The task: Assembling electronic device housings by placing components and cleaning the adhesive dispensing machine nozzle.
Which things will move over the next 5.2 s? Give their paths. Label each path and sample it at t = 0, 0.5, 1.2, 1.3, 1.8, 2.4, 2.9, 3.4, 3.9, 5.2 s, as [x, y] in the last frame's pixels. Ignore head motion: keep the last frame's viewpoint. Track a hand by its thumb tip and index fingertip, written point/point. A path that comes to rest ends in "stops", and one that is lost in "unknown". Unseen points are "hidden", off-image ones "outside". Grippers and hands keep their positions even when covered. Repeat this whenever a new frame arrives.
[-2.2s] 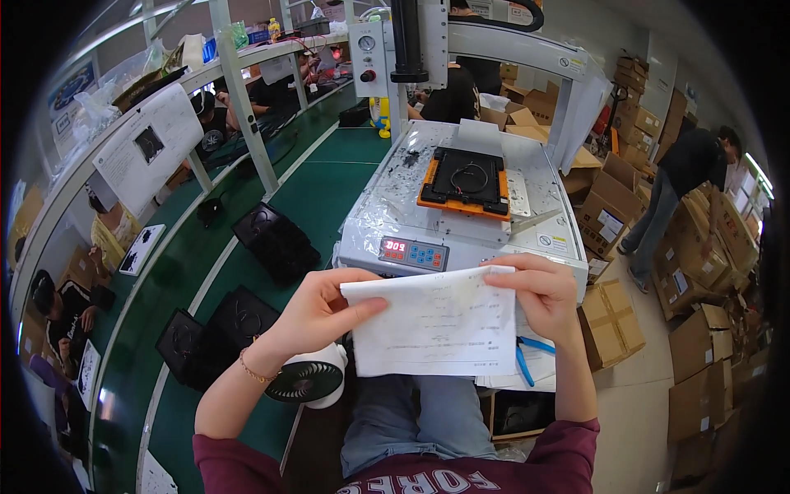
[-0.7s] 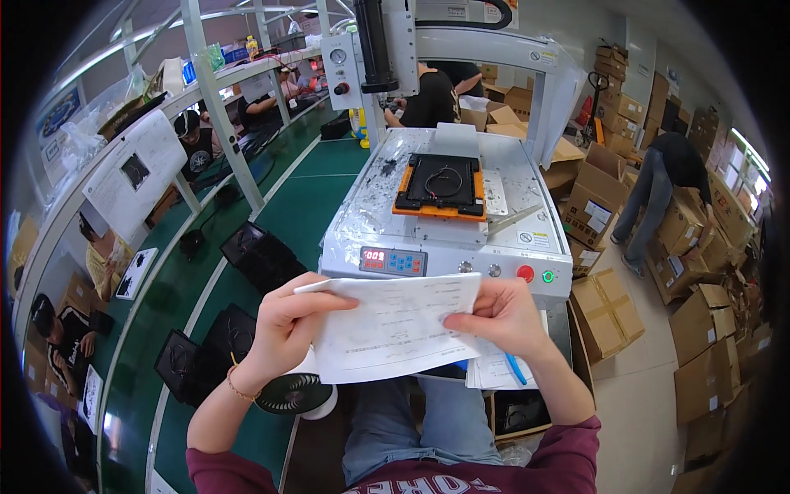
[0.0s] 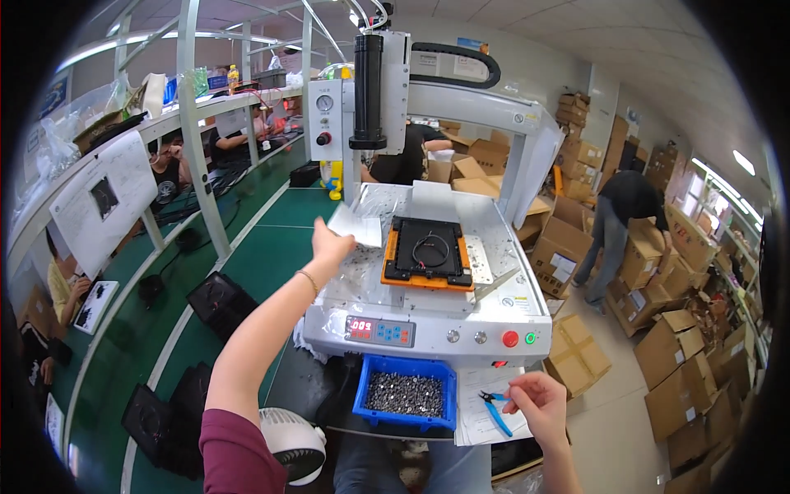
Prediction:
black housing with cable: [428, 249] [430, 249] [434, 230] [413, 244] [439, 452] [436, 460] [386, 432] [391, 442] [386, 445] [374, 451]
left hand: [351, 237]/[330, 220] [360, 241]/[337, 242] [352, 265]/[335, 247] [313, 316]/[335, 298] [379, 456]/[445, 431] [403, 475]/[451, 448] [369, 452]/[405, 402] [382, 465]/[415, 414] [398, 480]/[410, 417] [382, 488]/[397, 427]
right hand: [514, 388]/[513, 382] [437, 224]/[471, 225] [406, 231]/[461, 217] [391, 264]/[455, 213] [467, 446]/[461, 400] [501, 469]/[467, 473] outside/[435, 484] [438, 486]/[437, 488] [437, 485]/[434, 485] [432, 482]/[427, 477]

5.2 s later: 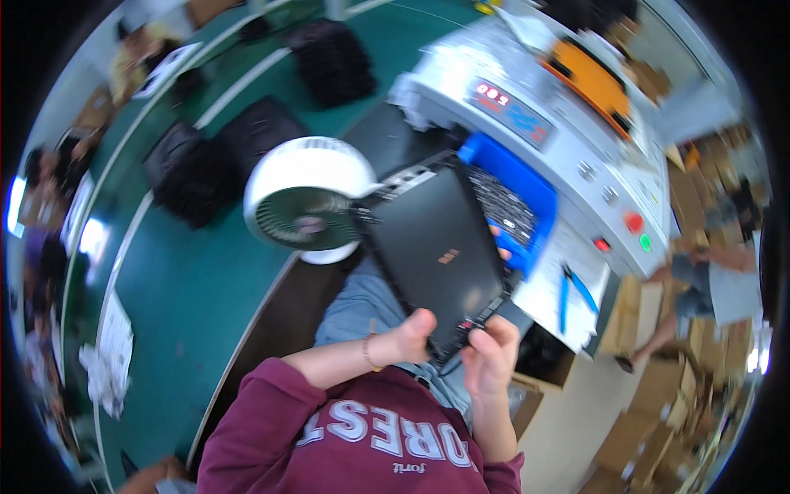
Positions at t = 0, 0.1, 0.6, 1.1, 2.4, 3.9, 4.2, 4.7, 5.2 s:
black housing with cable: [434, 256] [427, 255] [160, 349] [155, 393] hidden hidden hidden hidden hidden
black housing with cable: [318, 40] [318, 40] [318, 40] [318, 40] [395, 39] [605, 76] [595, 51] stops
left hand: [430, 308]/[479, 240] [412, 322]/[474, 270] [148, 380]/[153, 348] [123, 362]/[135, 350] [85, 168]/[96, 146] unknown
right hand: [473, 336]/[469, 326] [473, 329]/[467, 312] [368, 320]/[357, 291] [365, 332]/[348, 318] [335, 65]/outside [635, 77]/[631, 69] [654, 241]/[667, 226] [643, 237]/[660, 227] [307, 56]/[351, 13]

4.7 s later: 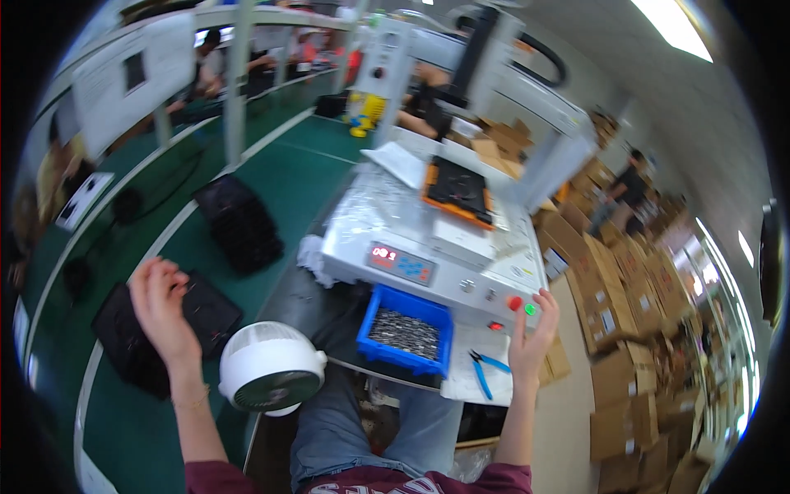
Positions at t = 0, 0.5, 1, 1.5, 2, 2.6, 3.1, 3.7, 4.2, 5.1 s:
black housing with cable: [223, 198] [227, 200] [208, 219] [328, 324] [346, 329] [368, 346] [373, 349] [378, 352] [376, 350] [374, 345]
left hand: [155, 267]/[159, 257] [153, 269]/[160, 263] [167, 266]/[178, 251] [318, 344]/[289, 299] [341, 341]/[315, 302] [362, 354]/[338, 310] unknown
right hand: [519, 309]/[531, 295] [216, 224]/[248, 174] [205, 261]/[234, 180] [432, 333]/[424, 325] [414, 345]/[410, 336] [439, 384]/[439, 373] [419, 407]/[416, 397] [411, 413]/[403, 402] [413, 411]/[407, 398] [408, 403]/[424, 348]

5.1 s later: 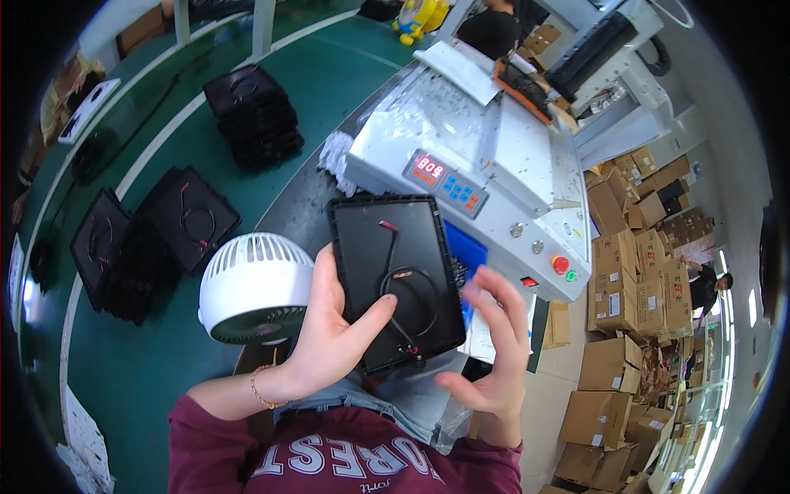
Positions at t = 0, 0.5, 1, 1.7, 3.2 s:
black housing with cable: [395, 280] [454, 249] [529, 307] [451, 303] [232, 143]
left hand: [390, 299]/[364, 236] [444, 292]/[430, 236] [439, 386]/[449, 366] [394, 376]/[399, 372] [91, 244]/[92, 187]
right hand: [427, 367]/[462, 302] [437, 334]/[524, 225] [505, 351]/[572, 297] [420, 348]/[509, 298] [234, 216]/[296, 95]

